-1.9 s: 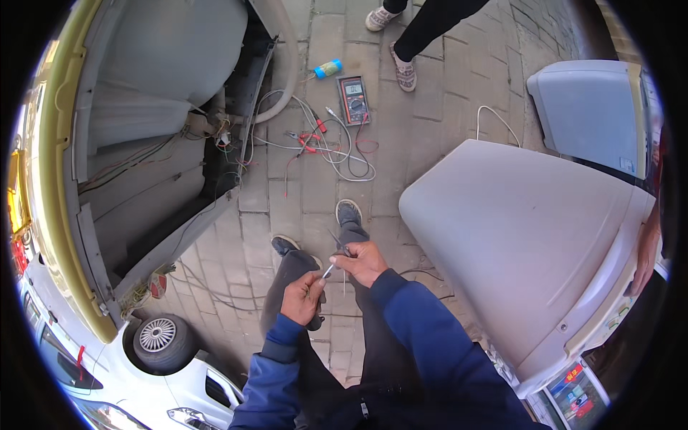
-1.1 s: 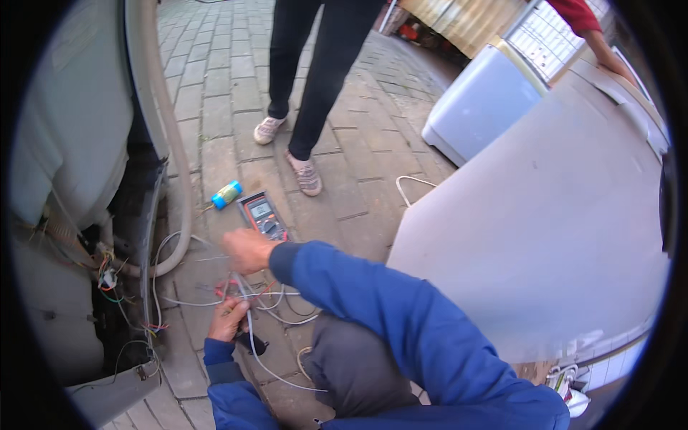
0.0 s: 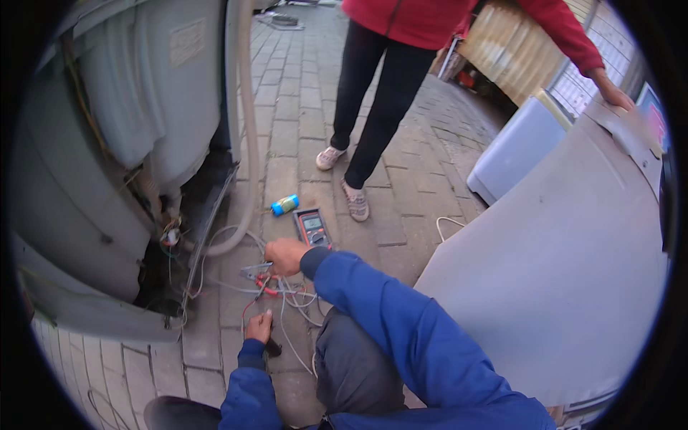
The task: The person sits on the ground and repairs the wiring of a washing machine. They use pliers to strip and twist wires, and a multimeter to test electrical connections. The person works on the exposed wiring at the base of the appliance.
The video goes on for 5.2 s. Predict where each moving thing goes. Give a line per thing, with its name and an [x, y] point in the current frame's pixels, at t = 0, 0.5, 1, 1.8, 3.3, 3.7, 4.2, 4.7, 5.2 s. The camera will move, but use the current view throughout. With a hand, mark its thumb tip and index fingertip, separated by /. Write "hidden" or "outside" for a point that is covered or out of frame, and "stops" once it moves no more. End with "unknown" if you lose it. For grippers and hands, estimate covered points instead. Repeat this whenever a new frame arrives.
metal scissors: [260, 267] [281, 267] [271, 286] [281, 299] [287, 325] [292, 332] [295, 330] [297, 327] [293, 336]
long white sleeve tubing: [285, 331] [281, 338] [276, 347] [265, 334] [219, 355] [224, 358] stops
left hand: [273, 314]/[271, 323] [263, 314]/[276, 324] [275, 307]/[278, 306] [257, 286]/[264, 292] [269, 319]/[271, 321] [274, 324]/[275, 326] stops
right hand: [273, 272]/[276, 262] [284, 280]/[295, 277] [273, 298]/[286, 298] [288, 292]/[288, 298] [296, 338]/[299, 339] [300, 343]/[303, 345] [300, 341]/[305, 346] [302, 339]/[308, 345] [297, 345]/[301, 349]

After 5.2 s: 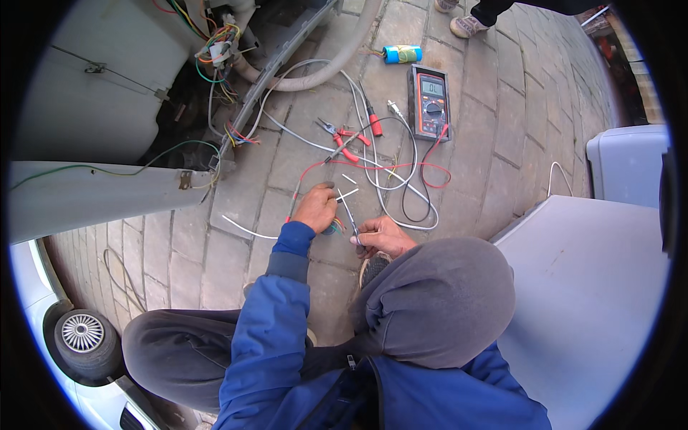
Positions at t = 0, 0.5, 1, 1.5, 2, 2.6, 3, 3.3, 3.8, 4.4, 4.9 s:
metal scissors: [353, 224] [358, 221] [365, 218] [355, 222] [355, 223] [364, 217] [349, 223] [346, 221] [350, 219] [352, 221] [382, 221]
long white sleeve tubing: [258, 234] [260, 231] [266, 219] [268, 217] [267, 219] [262, 219] [261, 218] [264, 218] [268, 215] [270, 216] [247, 203]
left hand: [332, 200]/[334, 197] [337, 200]/[337, 198] [332, 199]/[330, 198] [336, 202]/[338, 199] [333, 204]/[336, 200] [320, 186]/[324, 188] [325, 196]/[326, 196] [330, 199]/[331, 198] [334, 200]/[334, 202] [335, 206]/[335, 205] [305, 159]/[305, 157]
right hand: [353, 240]/[355, 244] [357, 236]/[360, 242] [364, 235]/[366, 241] [354, 238]/[355, 239] [355, 238]/[357, 242] [359, 235]/[362, 238] [349, 243]/[352, 241] [348, 240]/[351, 238] [349, 237]/[353, 237] [354, 241]/[356, 243] [398, 236]/[403, 224]

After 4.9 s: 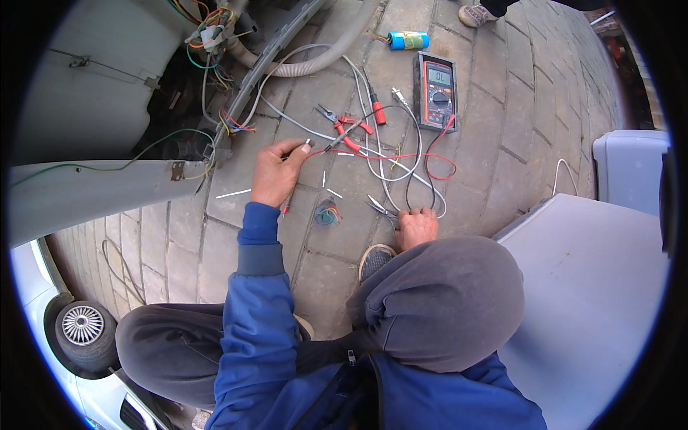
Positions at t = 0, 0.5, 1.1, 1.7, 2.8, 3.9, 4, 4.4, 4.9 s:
long white sleeve tubing: [243, 192] [391, 146] [358, 149] [414, 229] [397, 214] stops
bundle of coloured wire ends: [235, 125] [235, 125] [235, 125] [235, 125] [235, 125] [243, 108] stops
left hand: [306, 146]/[306, 145] [356, 133]/[371, 132] [354, 147]/[361, 143] [326, 181]/[316, 180] [290, 133]/[290, 135] [248, 116]/[257, 114] [247, 116]/[256, 114] [255, 112]/[261, 111] [253, 111]/[259, 109]
right hand: [401, 229]/[407, 216] [413, 177]/[405, 128] [374, 208]/[383, 206] [417, 212]/[426, 210] [337, 108]/[335, 117] [259, 115]/[258, 110] [262, 114]/[262, 110] [264, 113]/[274, 116] [268, 114]/[256, 100]

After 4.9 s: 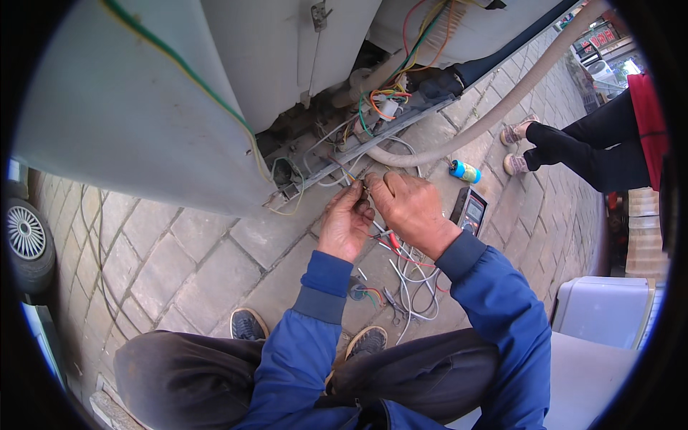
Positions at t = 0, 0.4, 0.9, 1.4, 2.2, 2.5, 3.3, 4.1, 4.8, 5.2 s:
small lighter: hidden hidden hidden hidden hidden hidden [390, 170] [378, 178] stops
bundle of coloured wire ends: [351, 177] [355, 178] [355, 178] [360, 176] [365, 184] [358, 181] [359, 179] [363, 184] stops
right hand: [380, 201]/[379, 184] [371, 193]/[377, 205] [379, 209]/[381, 198] [382, 186]/[382, 198] [383, 194]/[385, 191] [388, 181]/[382, 190] [386, 172]/[384, 175] [386, 166]/[381, 171] [385, 170]/[380, 174] [384, 173]/[378, 178]

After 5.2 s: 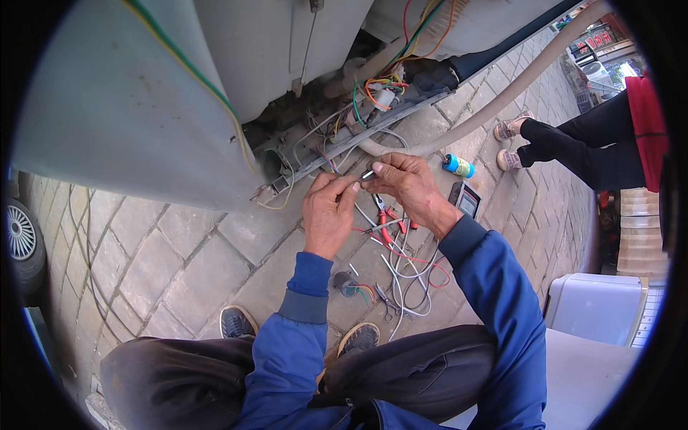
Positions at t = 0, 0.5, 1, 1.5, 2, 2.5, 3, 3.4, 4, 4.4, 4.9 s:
short white sleeve piece: hidden hidden hidden hidden hidden hidden [369, 177] [358, 172] [342, 168] stops
left hand: [354, 185]/[353, 178] [355, 186]/[355, 179] [357, 186]/[356, 179] [354, 186]/[354, 175] [351, 185]/[353, 177] [350, 181]/[348, 167] [341, 162]/[342, 167] [343, 163]/[343, 165] [350, 172]/[356, 174] stops
right hand: [377, 165]/[370, 171] [376, 164]/[370, 173] [371, 162]/[373, 176] [370, 164]/[377, 181] [369, 179]/[368, 179] [361, 181]/[366, 191] [364, 183]/[366, 176] [358, 179]/[363, 166] [371, 199]/[374, 189] [377, 211]/[377, 202] [376, 179]/[368, 190]

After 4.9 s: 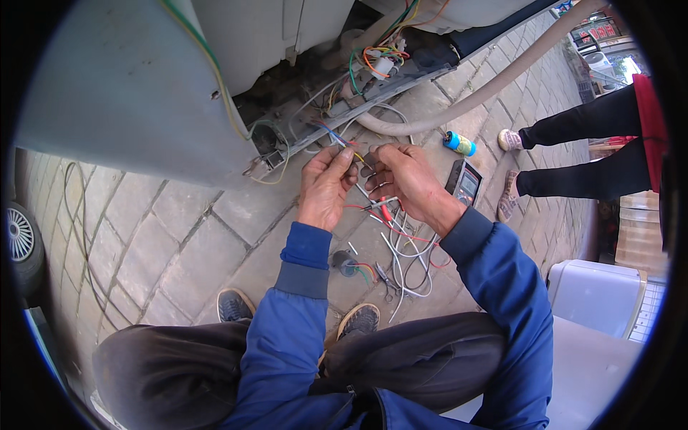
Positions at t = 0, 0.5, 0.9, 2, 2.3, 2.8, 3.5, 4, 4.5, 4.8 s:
bundle of coloured wire ends: [350, 149] [351, 150] [354, 147] [356, 151] [358, 153] [353, 145] [351, 153] [315, 152] [319, 153] [325, 144]
left hand: [348, 150]/[352, 147] [351, 152]/[353, 146] [358, 151]/[360, 152] [354, 156]/[359, 149] [356, 156]/[358, 149] [348, 146]/[351, 144] [344, 155]/[350, 147] [305, 147]/[308, 148] [308, 150]/[309, 139] [320, 127]/[311, 115]
right hand: [377, 152]/[368, 164] [368, 160]/[364, 168] [393, 179]/[407, 176] [372, 164]/[366, 169] [373, 166]/[373, 174] [400, 172]/[395, 178] [368, 165]/[372, 179] [421, 185]/[422, 181] [415, 180]/[415, 176] [410, 172]/[406, 166]

